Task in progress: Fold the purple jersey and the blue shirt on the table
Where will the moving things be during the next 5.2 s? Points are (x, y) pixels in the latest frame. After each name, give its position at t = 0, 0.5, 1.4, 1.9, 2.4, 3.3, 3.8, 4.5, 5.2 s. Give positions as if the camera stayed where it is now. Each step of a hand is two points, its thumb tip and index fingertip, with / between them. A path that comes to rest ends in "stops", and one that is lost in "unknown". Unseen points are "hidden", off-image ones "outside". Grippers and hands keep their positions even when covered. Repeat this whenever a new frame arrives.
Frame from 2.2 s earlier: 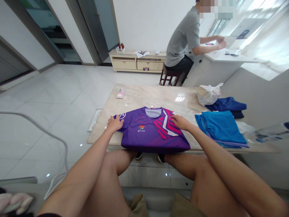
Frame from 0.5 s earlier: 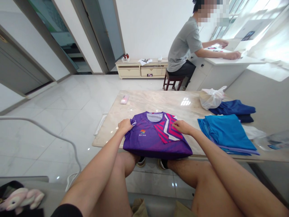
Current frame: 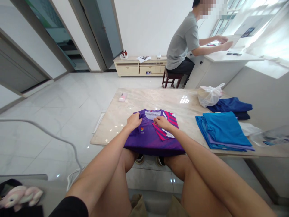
purple jersey: (153, 134) (152, 135) (151, 135) (153, 133) (154, 132) (154, 132) (153, 134) (154, 133) (153, 104)
left hand: (142, 119)/(140, 117) (139, 122)/(139, 122) (139, 126)/(138, 123) (140, 132)/(139, 121) (139, 130)/(138, 120) (142, 133)/(140, 121) (136, 115)/(132, 115) (138, 118)/(135, 117) (134, 80)/(132, 80)

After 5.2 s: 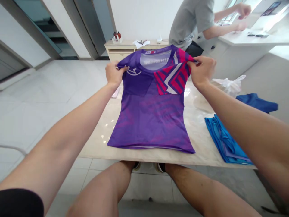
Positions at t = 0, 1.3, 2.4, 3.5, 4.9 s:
purple jersey: (153, 102) (149, 125) (151, 132) (145, 134) (144, 135)
left hand: (127, 68)/(124, 69) (122, 125)/(126, 127) (134, 140)/(133, 136) (167, 131)/(169, 132) (158, 129)/(162, 129)
right hand: (187, 64)/(190, 64) (182, 125)/(180, 125) (173, 135)/(174, 133) (180, 126)/(179, 128) (180, 127)/(179, 130)

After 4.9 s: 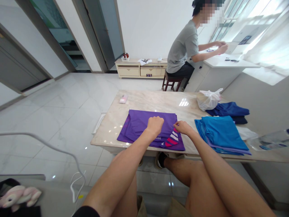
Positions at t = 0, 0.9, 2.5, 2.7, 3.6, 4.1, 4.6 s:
purple jersey: (147, 128) (154, 128) (148, 130) (145, 130) (143, 134) stops
left hand: (157, 123)/(160, 124) (167, 135)/(167, 135) (170, 128)/(165, 127) (162, 131)/(161, 130) (143, 136)/(138, 137) (138, 136)/(134, 138) (135, 131)/(131, 129)
right hand: (175, 126)/(174, 128) (184, 126)/(184, 127) (166, 116)/(167, 118) (161, 115)/(161, 116) (147, 117)/(148, 117) (150, 116)/(148, 118) (158, 129)/(161, 129)

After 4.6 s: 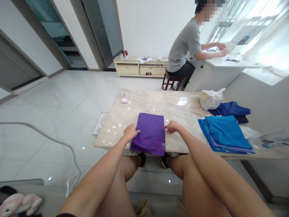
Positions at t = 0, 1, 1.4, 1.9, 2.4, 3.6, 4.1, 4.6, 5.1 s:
purple jersey: (149, 134) (154, 132) (158, 117) (160, 116) (159, 116) (156, 133) (151, 134) (150, 131) (138, 125)
left hand: (139, 132)/(135, 129) (147, 121)/(144, 123) (147, 111)/(145, 112) (147, 109)/(143, 109) (143, 108)/(140, 109) (146, 133)/(144, 129) (144, 132)/(141, 130) (161, 145)/(158, 131) (138, 136)/(141, 125)
right hand: (162, 129)/(165, 129) (164, 126)/(166, 127) (169, 113)/(169, 114) (172, 107)/(173, 109) (172, 109)/(172, 107) (165, 132)/(164, 124) (162, 134)/(164, 135) stops

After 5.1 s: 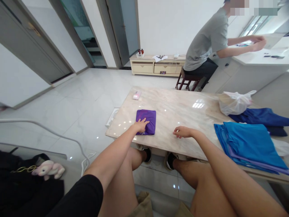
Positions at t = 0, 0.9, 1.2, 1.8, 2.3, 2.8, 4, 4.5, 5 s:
purple jersey: (146, 121) (127, 108) stops
bright blue shirt with white print: (251, 144) (251, 144) (251, 144) (251, 144) (251, 144) (251, 144) (269, 141) (175, 113) (169, 131)
left hand: (145, 132)/(149, 122) (136, 114)/(132, 110) (138, 113)/(136, 110) (162, 121)/(165, 123) (167, 119)/(166, 119) (154, 121)/(151, 121) (195, 128)/(191, 126) (173, 108)/(170, 100) (167, 112)/(170, 112)
right hand: (172, 134)/(174, 135) (172, 132)/(173, 133) (171, 131)/(171, 131) (171, 133)/(171, 133) (180, 134)/(179, 133) (168, 128)/(167, 129) (249, 127)/(246, 126) (192, 101)/(187, 101) (174, 114)/(179, 106)

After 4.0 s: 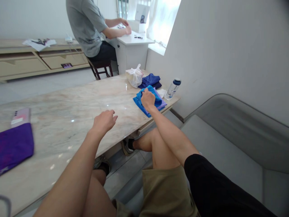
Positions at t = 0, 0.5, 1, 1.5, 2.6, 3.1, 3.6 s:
bright blue shirt with white print: (152, 96) (73, 119) (79, 144) (61, 145) (33, 104) (64, 111) (96, 133)
left hand: (116, 115)/(114, 115) (71, 113)/(62, 105) (65, 123)/(72, 119) (26, 117)/(25, 123) outside outside (65, 143)/(49, 147)
right hand: (143, 92)/(143, 93) (89, 94)/(87, 96) (79, 119)/(81, 105) (93, 137)/(90, 136) (103, 73)/(99, 71) (118, 84)/(118, 87) (120, 120)/(122, 118)

